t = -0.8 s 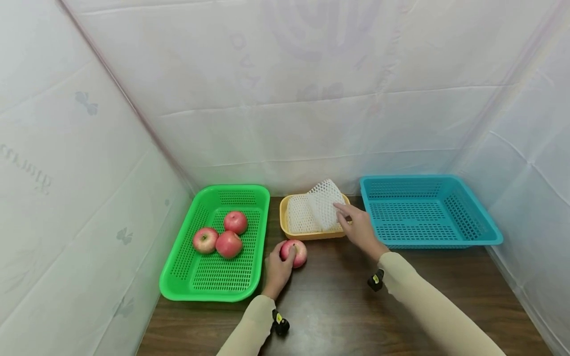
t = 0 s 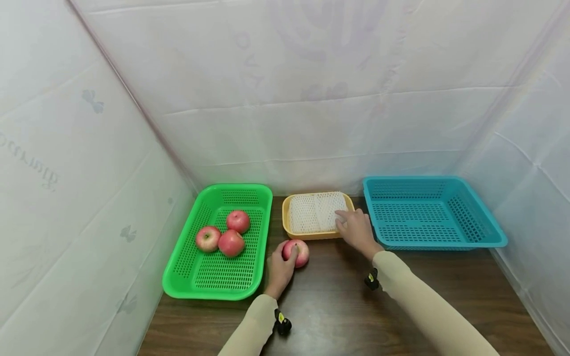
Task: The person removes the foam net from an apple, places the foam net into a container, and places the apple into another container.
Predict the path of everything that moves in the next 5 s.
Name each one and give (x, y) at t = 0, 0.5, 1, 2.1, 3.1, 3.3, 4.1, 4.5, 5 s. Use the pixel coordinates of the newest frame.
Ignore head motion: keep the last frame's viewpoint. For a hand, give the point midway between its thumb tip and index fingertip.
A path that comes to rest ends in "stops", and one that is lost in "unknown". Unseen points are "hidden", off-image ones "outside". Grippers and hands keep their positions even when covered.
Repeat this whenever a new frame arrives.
red apple: (296, 253) (296, 253) (296, 253) (296, 252) (296, 251) (295, 249) (293, 244) (286, 238) (276, 229)
left hand: (286, 244) (286, 244) (286, 244) (294, 245) (293, 250) (293, 250) (291, 243) (284, 237) (272, 227)
right hand: (330, 216) (329, 216) (311, 227) (314, 224) (312, 235) (311, 239) (301, 242) (291, 239) (278, 236)

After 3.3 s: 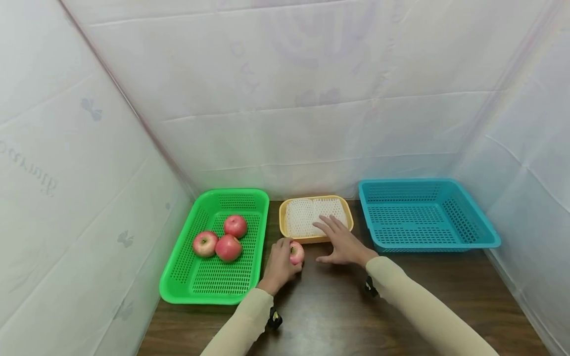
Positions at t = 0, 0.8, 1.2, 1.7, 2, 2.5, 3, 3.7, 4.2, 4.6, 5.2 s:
red apple: (293, 253) (290, 248) (284, 243) (273, 233) (263, 227) (244, 220) (230, 219) (215, 214) (215, 211) (215, 219) (216, 223)
left hand: (290, 253) (288, 247) (281, 241) (270, 231) (260, 225) (241, 218) (225, 217) (210, 210) (210, 207) (211, 215) (212, 220)
right hand: (308, 243) (298, 246) (289, 243) (275, 240) (268, 241) (257, 243) (251, 248) stops

